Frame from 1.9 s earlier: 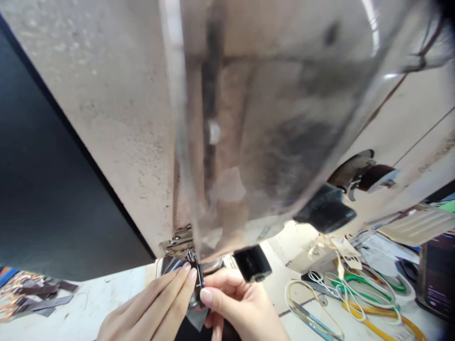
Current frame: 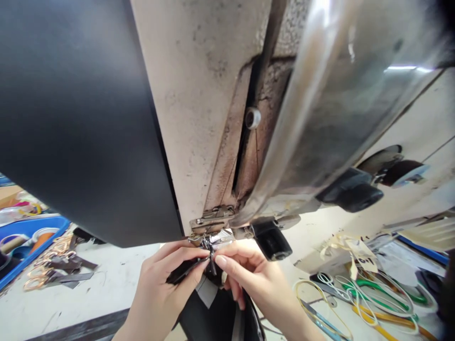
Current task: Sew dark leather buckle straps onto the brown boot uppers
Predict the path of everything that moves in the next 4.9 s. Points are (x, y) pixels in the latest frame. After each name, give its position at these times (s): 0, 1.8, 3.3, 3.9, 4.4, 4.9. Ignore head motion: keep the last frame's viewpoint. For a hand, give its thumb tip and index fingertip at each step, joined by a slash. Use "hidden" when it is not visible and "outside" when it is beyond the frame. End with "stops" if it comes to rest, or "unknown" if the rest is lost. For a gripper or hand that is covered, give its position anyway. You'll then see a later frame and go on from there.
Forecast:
brown leather boot upper: (215, 313) (216, 289) (216, 264) stops
long dark leather strap: (210, 262) (208, 254) (198, 290) (213, 277) (209, 279) (213, 289)
left hand: (200, 257)/(208, 257) (191, 293)/(203, 260) (158, 243)/(175, 226) (197, 290)/(210, 296) (191, 290)/(207, 297) (192, 300)/(206, 309)
right hand: (217, 259)/(216, 276) (267, 231)/(255, 228) (214, 305)/(211, 309) (219, 290)/(222, 287) (213, 290)/(217, 290) (231, 305)/(218, 309)

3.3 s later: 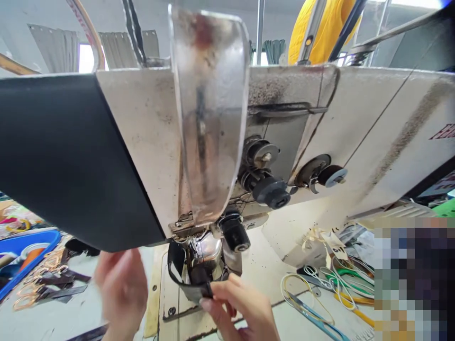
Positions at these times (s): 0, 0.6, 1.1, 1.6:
long dark leather strap: (187, 287) (198, 273) (195, 275) (198, 283)
left hand: (147, 246)/(163, 230) (184, 286)/(195, 289) (178, 286)/(192, 290) (179, 295)/(192, 301)
right hand: (202, 299)/(199, 304) (204, 284)/(205, 281) (199, 284)/(201, 283) (215, 297)/(202, 300)

